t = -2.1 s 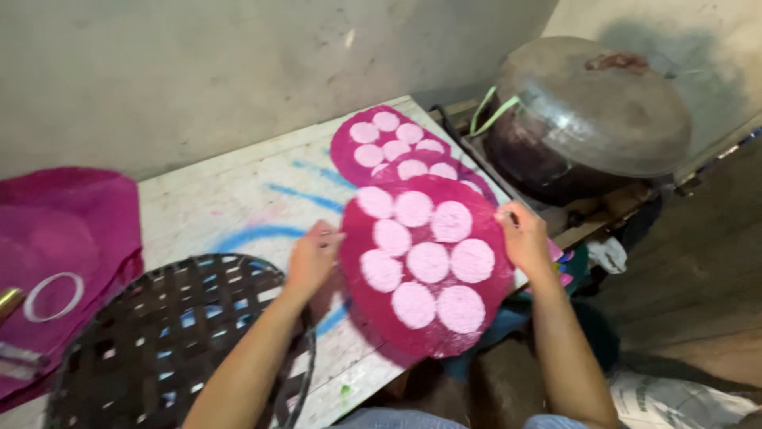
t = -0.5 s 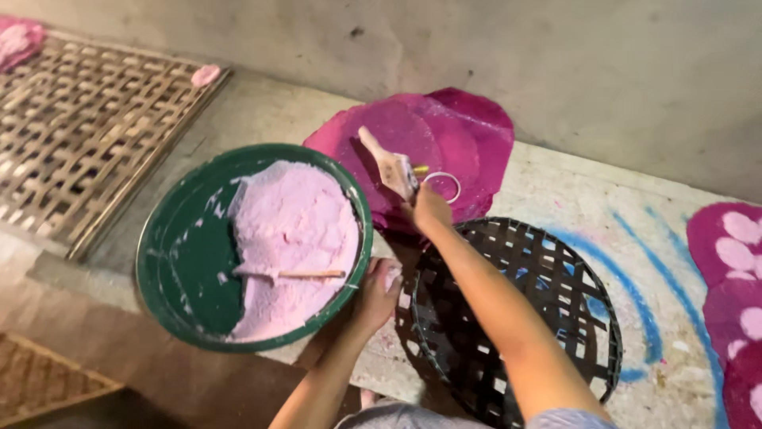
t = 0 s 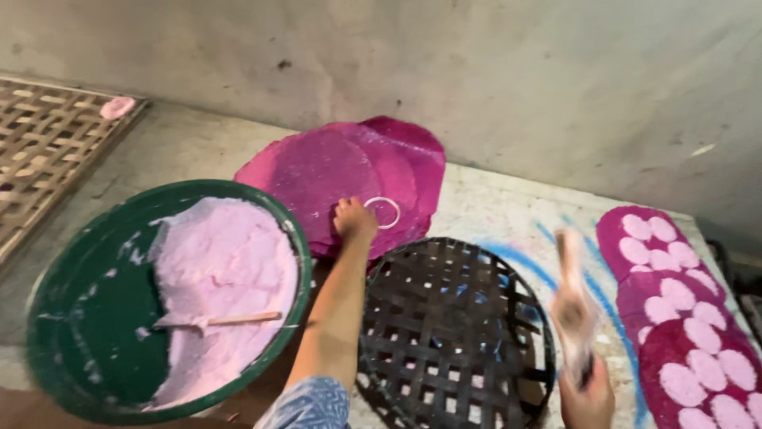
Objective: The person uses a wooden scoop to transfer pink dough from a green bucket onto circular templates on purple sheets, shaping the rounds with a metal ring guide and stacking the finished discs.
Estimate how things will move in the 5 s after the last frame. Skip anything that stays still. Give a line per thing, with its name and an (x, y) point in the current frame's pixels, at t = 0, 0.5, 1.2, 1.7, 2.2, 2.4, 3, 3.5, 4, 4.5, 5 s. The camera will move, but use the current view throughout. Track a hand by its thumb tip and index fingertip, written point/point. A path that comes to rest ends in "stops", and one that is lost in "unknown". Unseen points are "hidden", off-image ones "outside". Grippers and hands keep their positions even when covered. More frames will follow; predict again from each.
wooden dough press with brass barrel: (575, 315) (618, 372) (583, 350) stops
white ring guide: (381, 213) (406, 222) (331, 317) (330, 335) (321, 340) stops
bunch of purple mesh sheets: (339, 181) (339, 181) (339, 181) (339, 181) (382, 193) (384, 198) (354, 128) (340, 194) (340, 192) (353, 128) (466, 316)
left hand: (372, 211)/(355, 201) (392, 213)/(385, 206) (319, 309)/(315, 296) (332, 343)/(321, 317) (318, 366)/(322, 342) (327, 359)/(333, 336) (334, 350)/(338, 329) (331, 354)/(339, 333) (332, 356)/(342, 334) (352, 333)/(355, 312) (392, 337)/(363, 298)
right hand: (559, 356)/(577, 338) (585, 389)/(606, 383) (572, 384)/(604, 377) (399, 210)/(421, 191) (442, 154)/(449, 158) (440, 183)/(453, 201) (353, 68)/(369, 60) (387, 197)/(417, 192) (387, 193)/(406, 187) (396, 98)/(409, 92) (537, 333)/(542, 314)

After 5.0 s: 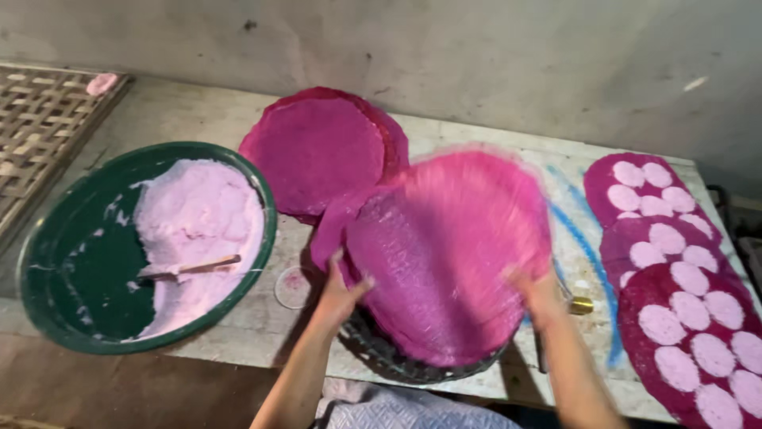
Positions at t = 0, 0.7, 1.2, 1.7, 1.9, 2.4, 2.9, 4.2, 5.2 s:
wooden dough press with brass barrel: (564, 303) (564, 303) (564, 303) (570, 282) (598, 262) (394, 359) (179, 398) (38, 282) (46, 267)
white ring guide: (296, 287) (296, 287) (296, 287) (298, 288) (343, 275) (371, 284) stops
wooden dough scoop: (190, 268) (190, 268) (190, 268) (190, 268) (190, 268) (190, 268) (190, 268) (200, 266) (126, 231)
bunch of purple mesh sheets: (443, 256) (438, 284) (433, 275) (427, 258) stops
left hand: (364, 274)/(337, 243) (353, 275)/(340, 255) (339, 273)/(321, 258) (308, 315)/(306, 308) (342, 309)/(346, 300) (378, 357)/(390, 315) (170, 374)/(191, 356) (60, 280)/(24, 264) (53, 265)/(30, 237)
right hand: (507, 262)/(515, 247) (510, 300)/(547, 275) (512, 297)/(559, 268) (557, 313)/(587, 297) (570, 296)/(591, 287) (451, 370)/(426, 321) (131, 404)/(197, 362) (221, 255)/(213, 252) (139, 218)/(149, 217)

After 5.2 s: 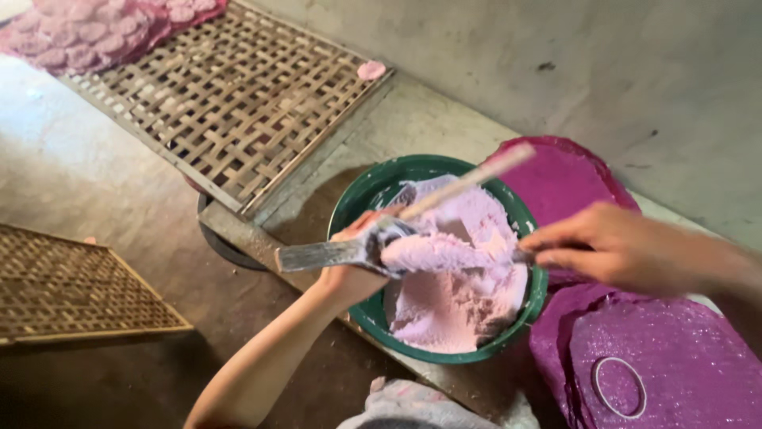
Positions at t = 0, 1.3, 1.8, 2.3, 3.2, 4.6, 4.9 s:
wooden dough press with brass barrel: (381, 242) (375, 212) (384, 199) (528, 280) outside (739, 367) (725, 361)
wooden dough scoop: (494, 255) (443, 259) (451, 274) (465, 284) (493, 305) stops
left hand: (405, 251)/(397, 218) (393, 213)/(378, 173) (385, 206)/(358, 162) (476, 334)/(484, 320) outside (631, 276)/(650, 281) (627, 265)/(647, 274)
right hand: (542, 261)/(521, 252) (440, 277)/(433, 248) (457, 289)/(454, 270) (614, 280)/(598, 205) outside outside (758, 393)/(734, 423)

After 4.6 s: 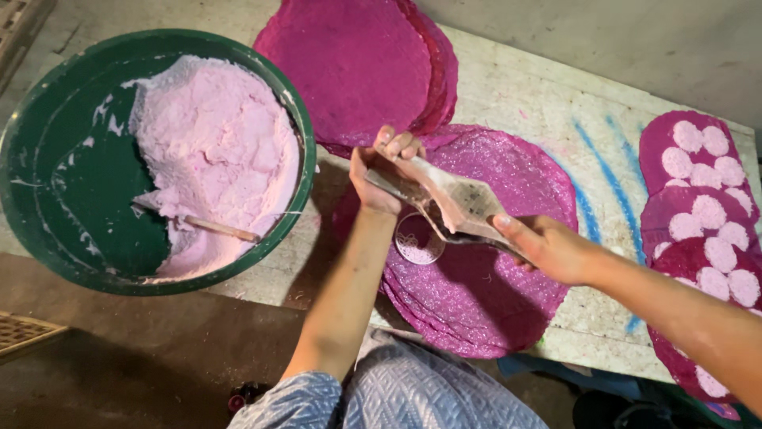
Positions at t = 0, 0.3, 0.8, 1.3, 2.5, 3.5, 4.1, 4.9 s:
wooden dough press with brass barrel: (461, 205) (443, 204) (457, 203) (466, 209) (488, 197) (462, 161) (466, 163) (468, 173)
left hand: (361, 146)/(381, 145) (341, 135)/(363, 140) (360, 137)/(384, 138) (383, 137)/(409, 147) (383, 99)/(447, 101) (372, 98)/(389, 114) (385, 105)/(401, 119) (397, 151)/(416, 166)
right hand: (499, 219)/(509, 256) (480, 223)/(479, 253) (497, 219)/(501, 258) (511, 235)/(493, 259) (535, 205)/(512, 247) (494, 174)/(504, 197) (502, 177)/(514, 209) (508, 192)/(501, 211)

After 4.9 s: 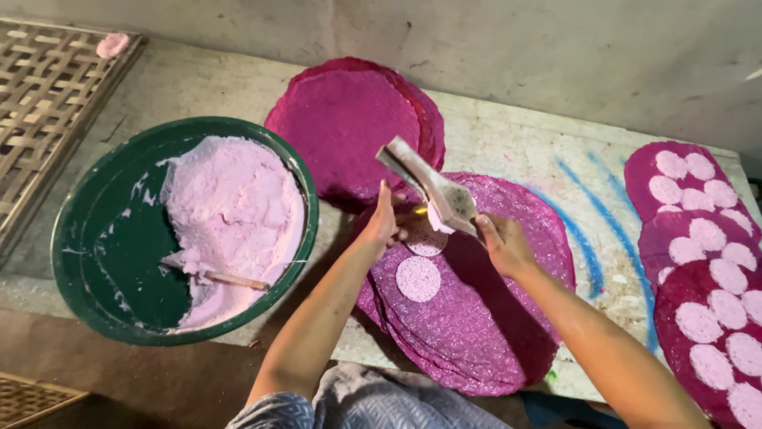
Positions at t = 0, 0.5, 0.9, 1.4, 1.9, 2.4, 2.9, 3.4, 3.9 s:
wooden dough press with brass barrel: (445, 203) (536, 218) (596, 267) (481, 362) (333, 386) (80, 254) (19, 260) outside outside
white ring guide: (425, 234) (423, 232) (451, 209) stops
wooden dough scoop: (220, 276) (220, 276) (220, 276) (220, 276) (220, 276) (220, 276) (164, 268) (173, 177) (177, 207)
left hand: (379, 189)/(401, 202) (436, 258)/(410, 199) (467, 246)/(445, 181) (432, 368)/(452, 322) (314, 390)/(331, 344) (54, 309)/(114, 275) (39, 298)/(46, 270) outside/(0, 273) (28, 272)/(45, 236)
right hand: (481, 215)/(482, 235) (562, 251)/(527, 265) (611, 310)/(563, 309) (540, 416)/(550, 349) (370, 419)/(364, 407) (208, 187)/(185, 175) (186, 277)/(193, 269) (177, 201)/(181, 190) (167, 218)/(166, 196)

